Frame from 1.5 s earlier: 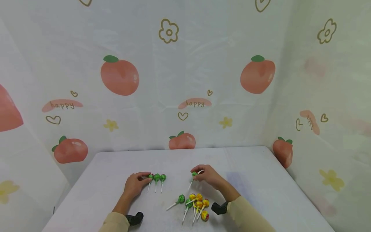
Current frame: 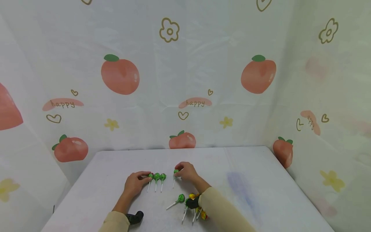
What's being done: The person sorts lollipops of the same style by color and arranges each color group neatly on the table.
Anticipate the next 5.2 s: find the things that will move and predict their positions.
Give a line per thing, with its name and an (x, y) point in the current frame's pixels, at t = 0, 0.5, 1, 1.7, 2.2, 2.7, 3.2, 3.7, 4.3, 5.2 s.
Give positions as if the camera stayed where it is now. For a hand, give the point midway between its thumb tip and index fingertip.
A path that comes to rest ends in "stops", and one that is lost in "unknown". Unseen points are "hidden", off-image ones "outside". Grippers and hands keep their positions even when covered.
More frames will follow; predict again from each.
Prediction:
green lollipop: (176, 172) (171, 174) (169, 176) stops
right hand: (172, 174) (167, 176) (166, 177) (165, 178) (165, 178) (166, 177) (171, 175) (174, 178) (177, 193) (178, 200)

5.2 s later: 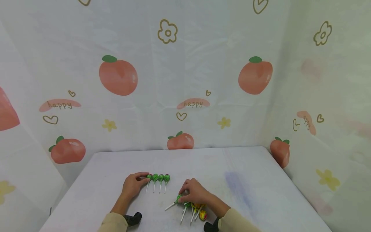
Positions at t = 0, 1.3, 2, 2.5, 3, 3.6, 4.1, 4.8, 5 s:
green lollipop: (180, 199) (180, 196) (181, 186) (182, 177) (183, 171) (182, 168) (181, 169) (177, 172) (175, 174)
right hand: (177, 201) (178, 198) (178, 188) (180, 178) (180, 172) (179, 168) (177, 170) (172, 174) (171, 176)

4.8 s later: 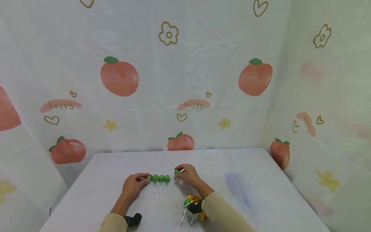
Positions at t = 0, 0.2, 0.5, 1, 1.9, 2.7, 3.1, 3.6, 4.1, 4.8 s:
green lollipop: (177, 173) (175, 175) (173, 177) stops
right hand: (172, 175) (171, 177) (170, 179) (170, 181) (170, 180) (174, 178) (179, 179) (184, 190) (183, 198) (183, 207)

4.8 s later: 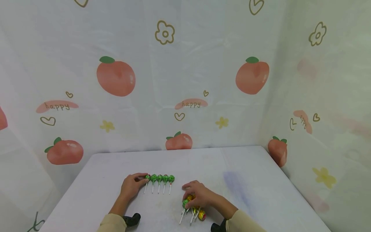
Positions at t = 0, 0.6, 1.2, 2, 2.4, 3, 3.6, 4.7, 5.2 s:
green lollipop: (185, 204) (186, 187) (190, 170) (182, 172) (178, 176) stops
right hand: (182, 206) (182, 189) (186, 171) (178, 174) (175, 178) (174, 179) (174, 179) (175, 179) (177, 177)

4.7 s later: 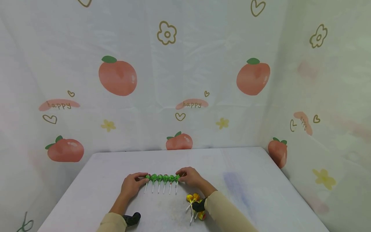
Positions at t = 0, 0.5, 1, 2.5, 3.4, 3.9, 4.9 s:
yellow lollipop: (190, 198) (190, 198) (190, 198) (189, 198) (193, 174) (202, 172) (207, 179)
right hand: (175, 179) (177, 177) (180, 179) (185, 200) (190, 174) (200, 172) (204, 180)

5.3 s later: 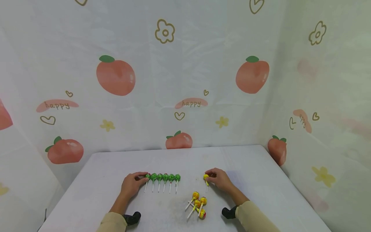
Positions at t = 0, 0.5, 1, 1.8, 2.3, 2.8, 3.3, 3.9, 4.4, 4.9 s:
right hand: (204, 178) (203, 178) (201, 179) (201, 178) (202, 174) (200, 176) (195, 185) (191, 193) (190, 198) (190, 197)

